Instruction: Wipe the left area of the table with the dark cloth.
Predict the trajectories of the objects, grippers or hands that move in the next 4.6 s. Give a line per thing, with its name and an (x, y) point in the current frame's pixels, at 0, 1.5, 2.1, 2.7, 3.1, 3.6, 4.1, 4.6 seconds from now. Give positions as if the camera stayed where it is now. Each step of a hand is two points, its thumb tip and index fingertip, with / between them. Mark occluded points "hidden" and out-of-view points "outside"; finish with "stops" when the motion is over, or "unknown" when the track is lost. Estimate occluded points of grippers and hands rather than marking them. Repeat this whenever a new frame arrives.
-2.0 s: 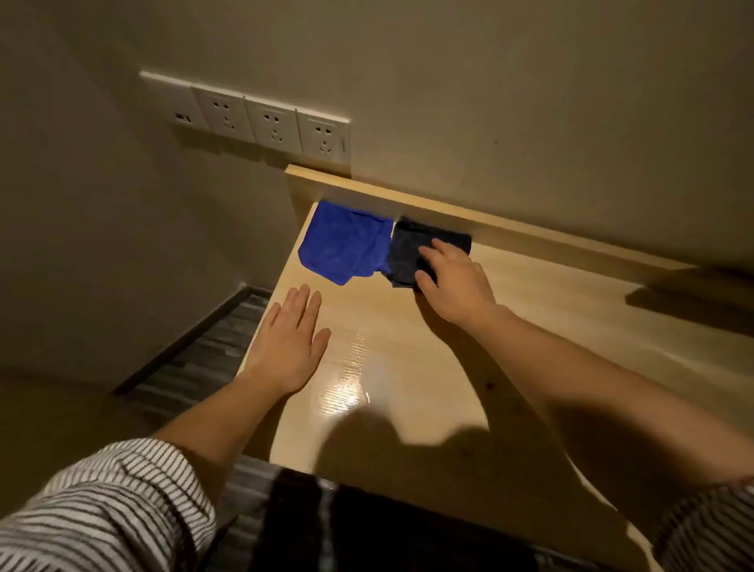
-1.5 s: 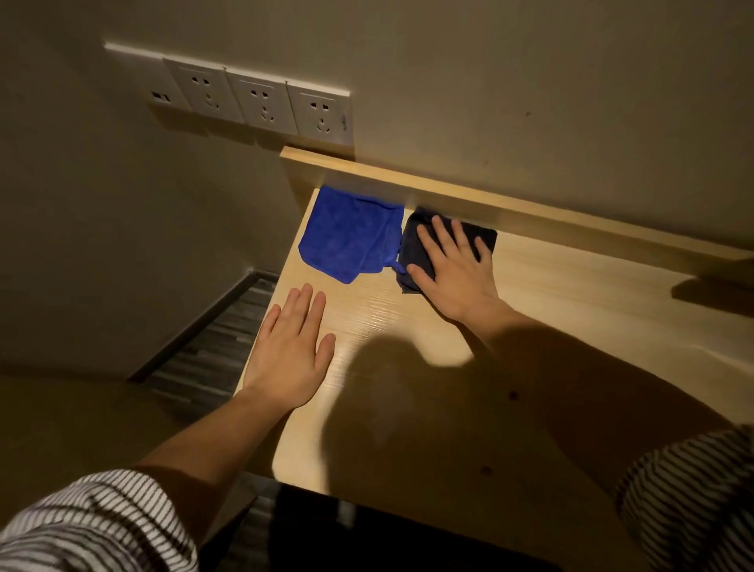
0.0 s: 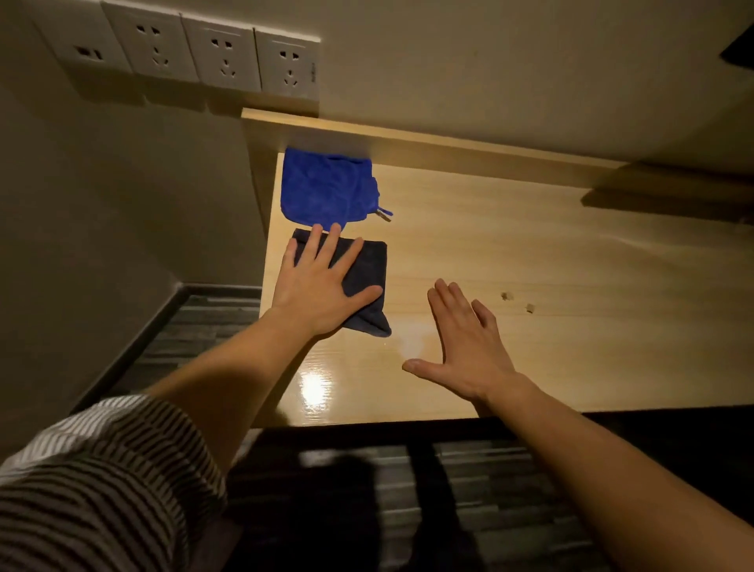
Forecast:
dark navy cloth: (342, 281) (366, 389) (425, 195) (426, 198) (417, 195) (417, 204) (410, 278) (398, 371)
left hand: (377, 282)/(359, 236) (349, 349)/(373, 346) (452, 216)/(438, 185) (347, 301)/(335, 263) (345, 306)/(334, 269) (349, 303)/(335, 263) stops
right hand: (405, 358)/(434, 288) (409, 362)/(434, 291) (428, 340)/(436, 286) (450, 229)/(447, 242) (402, 208)/(399, 186) (396, 219)/(388, 188) (389, 294)/(379, 256) (380, 382)/(364, 340)

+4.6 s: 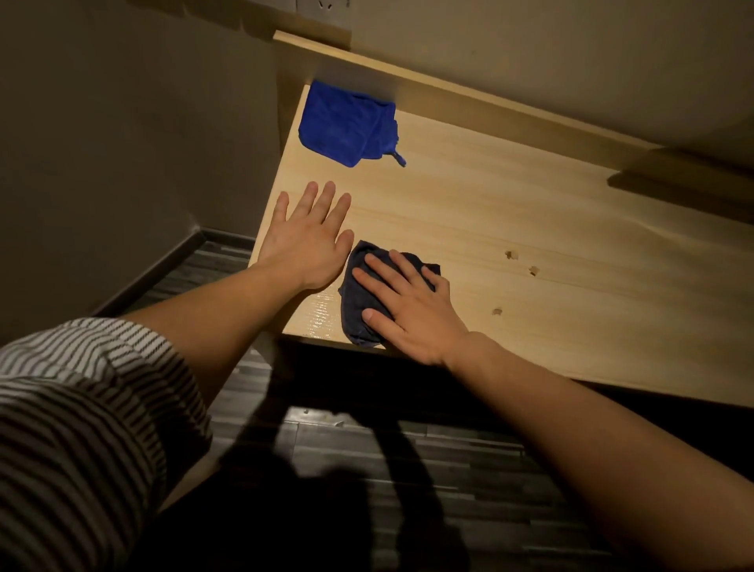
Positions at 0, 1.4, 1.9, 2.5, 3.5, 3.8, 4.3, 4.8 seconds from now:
dark navy cloth: (386, 295) (473, 134) (471, 141) (481, 224) (507, 339) (561, 212) (541, 153) (544, 187)
left hand: (348, 226)/(343, 191) (412, 226)/(394, 190) (413, 228)/(395, 192) (415, 224)/(396, 187) (439, 227)/(428, 191) (466, 222)/(448, 189) stops
right hand: (368, 306)/(358, 266) (473, 136)/(461, 123) (447, 153)/(429, 136) (454, 236)/(432, 212) (501, 310)/(482, 319) (556, 189)/(535, 180) (520, 169)/(503, 149) (517, 210)/(493, 193)

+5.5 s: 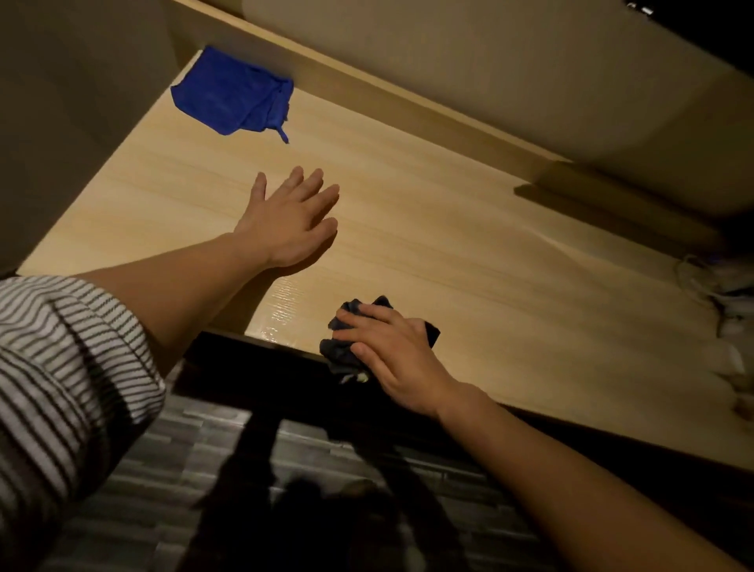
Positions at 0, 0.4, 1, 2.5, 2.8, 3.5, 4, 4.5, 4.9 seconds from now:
dark navy cloth: (375, 337) (385, 350) (467, 168) (424, 378) (471, 340) (496, 176) (502, 227) (500, 329) (483, 398)
left hand: (334, 215)/(334, 184) (379, 230)/(378, 201) (385, 236)/(379, 200) (401, 240)/(397, 206) (441, 245)/(433, 213) (441, 248)/(432, 211) (443, 247)/(434, 211) (447, 249)/(436, 214) (485, 272)/(477, 233)
right hand: (358, 339)/(337, 330) (398, 331)/(381, 320) (450, 170)/(436, 163) (414, 381)/(398, 360) (472, 328)/(455, 305) (488, 191)/(469, 170) (499, 244)/(472, 229) (490, 350)/(469, 322) (481, 405)/(463, 389)

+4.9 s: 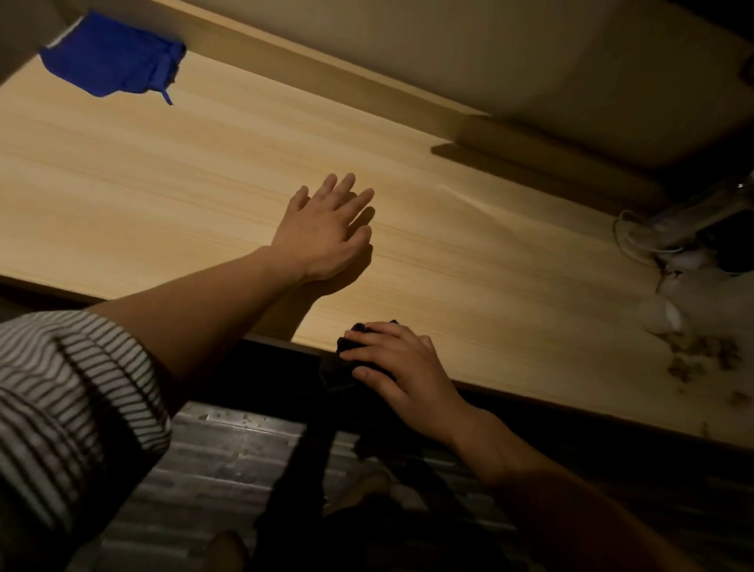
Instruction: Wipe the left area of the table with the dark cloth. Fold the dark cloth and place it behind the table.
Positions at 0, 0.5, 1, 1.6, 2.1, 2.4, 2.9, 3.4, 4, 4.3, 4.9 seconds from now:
dark navy cloth: (363, 356) (431, 198) (444, 156) (439, 209) (408, 319) (351, 341) (220, 204) (249, 113) (229, 100) stops
left hand: (369, 224)/(369, 187) (377, 232)/(370, 194) (373, 238)/(367, 200) (373, 238)/(368, 200) (372, 236)/(366, 208) (321, 285)/(334, 315) (186, 165)/(244, 189) (213, 45)/(232, 72) (151, 39)/(123, 19) (124, 42)/(129, 21) (147, 69)/(165, 43)
right hand: (358, 362)/(343, 348) (439, 194)/(428, 181) (441, 161)/(429, 143) (436, 222)/(422, 196) (400, 332)/(383, 304) (350, 360)/(323, 332) (210, 175)/(210, 135) (272, 76)/(276, 79) (265, 78)/(299, 90) (176, 145)/(221, 132) (150, 181)/(202, 143)

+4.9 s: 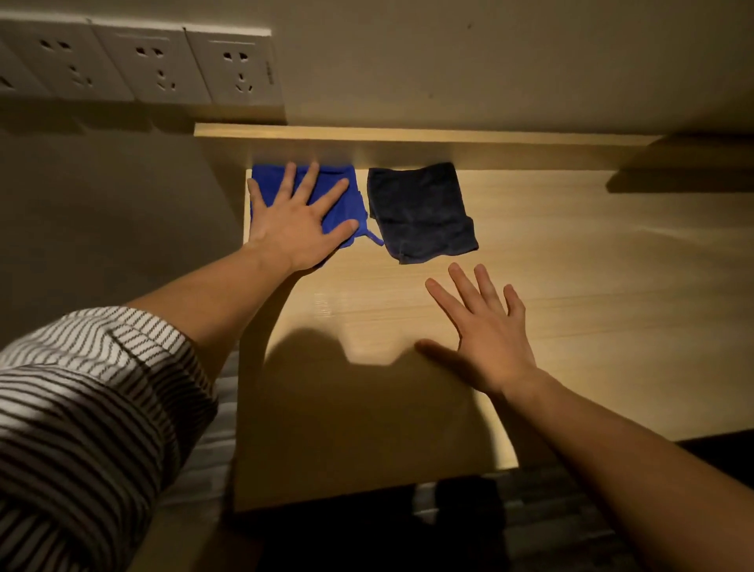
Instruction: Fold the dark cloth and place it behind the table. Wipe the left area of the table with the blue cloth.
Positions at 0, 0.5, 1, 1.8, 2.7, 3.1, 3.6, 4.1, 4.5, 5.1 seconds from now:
bright blue cloth: (306, 209) (301, 282) (315, 398) (389, 287) (377, 293) (383, 319) (401, 386) (412, 444) (506, 376) (479, 202)
left hand: (355, 217)/(342, 174) (351, 299)/(334, 245) (367, 420)/(344, 360) (421, 294)/(412, 257) (322, 329)/(295, 284) (321, 331)/(294, 285) (321, 330)/(294, 285) (320, 331)/(293, 288) (438, 307)/(426, 261) (437, 260)/(422, 222)
right hand: (418, 337)/(435, 276) (419, 335)/(432, 277) (422, 340)/(434, 278) (481, 310)/(480, 270) (373, 327)/(347, 277) (372, 363)/(350, 305) (388, 430)/(366, 376) (410, 484)/(383, 448) (524, 379)/(501, 351) (488, 212)/(469, 185)

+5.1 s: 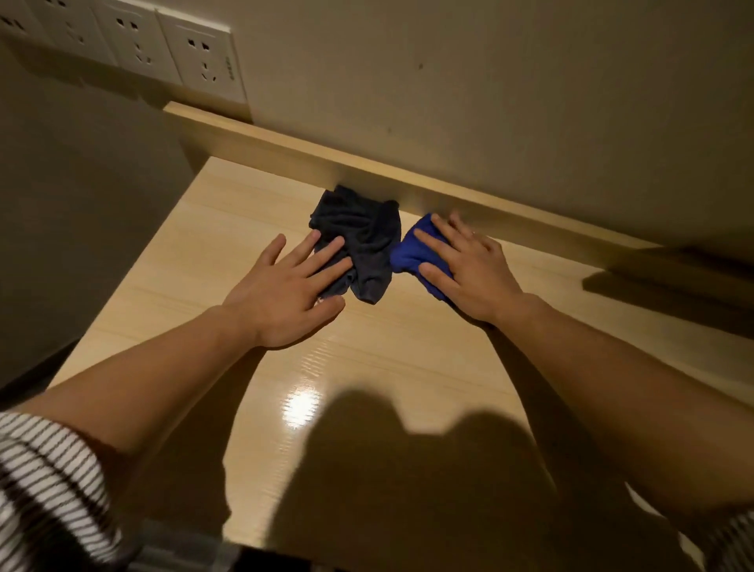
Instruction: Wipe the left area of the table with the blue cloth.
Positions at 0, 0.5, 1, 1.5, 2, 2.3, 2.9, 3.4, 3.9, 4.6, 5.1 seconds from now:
bright blue cloth: (429, 254) (423, 289) (380, 387) (318, 519) (480, 290) (468, 261) (451, 355) (423, 534) (527, 498) (543, 277) (539, 393)
left hand: (342, 292)/(351, 252) (347, 297)/(351, 251) (329, 294)/(339, 250) (350, 366)/(359, 307) (368, 378)/(365, 312) (368, 378)/(366, 315) (369, 375)/(367, 313) (380, 383)/(376, 317) (484, 393)/(467, 330) stops
right hand: (423, 262)/(419, 231) (417, 305)/(415, 261) (371, 408)/(376, 350) (315, 550)/(308, 495) (483, 305)/(475, 275) (456, 284)/(451, 243) (453, 382)/(438, 336) outside/(408, 508) (539, 514)/(520, 464) (538, 297)/(528, 261) (547, 422)/(523, 377)

